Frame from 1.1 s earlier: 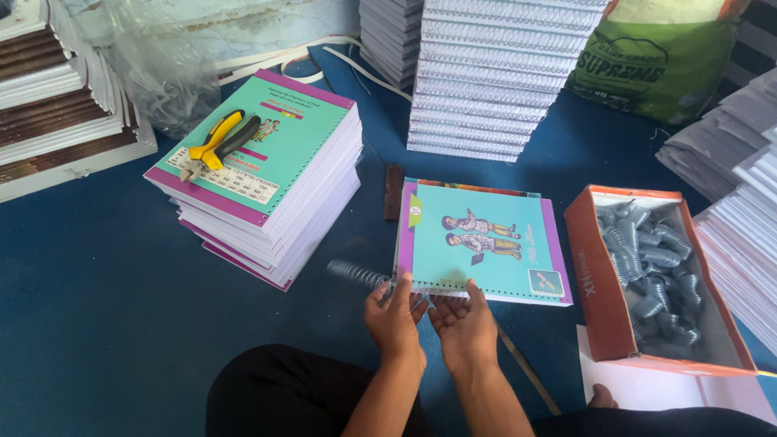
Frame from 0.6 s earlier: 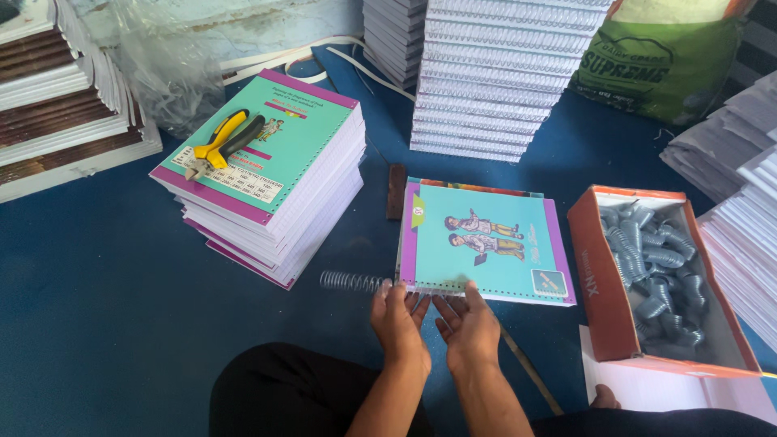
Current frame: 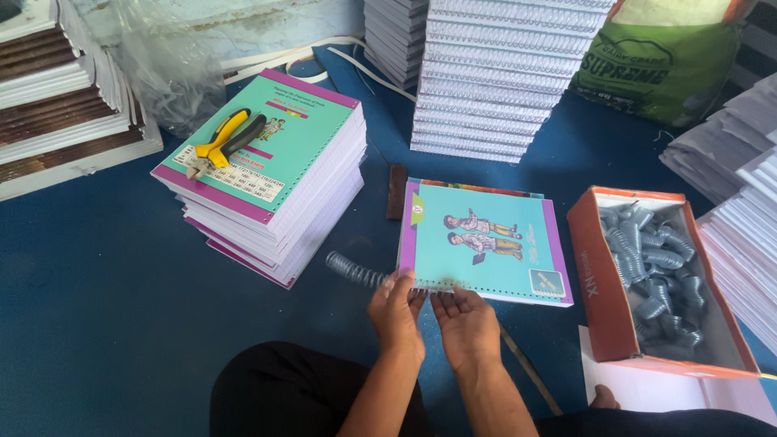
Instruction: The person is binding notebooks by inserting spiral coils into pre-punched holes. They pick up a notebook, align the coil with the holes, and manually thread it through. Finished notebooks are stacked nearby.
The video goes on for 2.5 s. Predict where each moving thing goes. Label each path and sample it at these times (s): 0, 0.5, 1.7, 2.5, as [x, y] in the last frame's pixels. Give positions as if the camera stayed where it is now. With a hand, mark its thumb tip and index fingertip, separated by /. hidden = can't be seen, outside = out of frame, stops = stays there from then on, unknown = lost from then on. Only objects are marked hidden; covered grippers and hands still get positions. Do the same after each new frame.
left hand: [407, 273]/[409, 269] [406, 273]/[406, 271] [406, 275]/[390, 279] [409, 276]/[392, 278]
right hand: [462, 287]/[453, 280] [463, 280]/[453, 281] [477, 284]/[460, 285] [484, 278]/[460, 285]

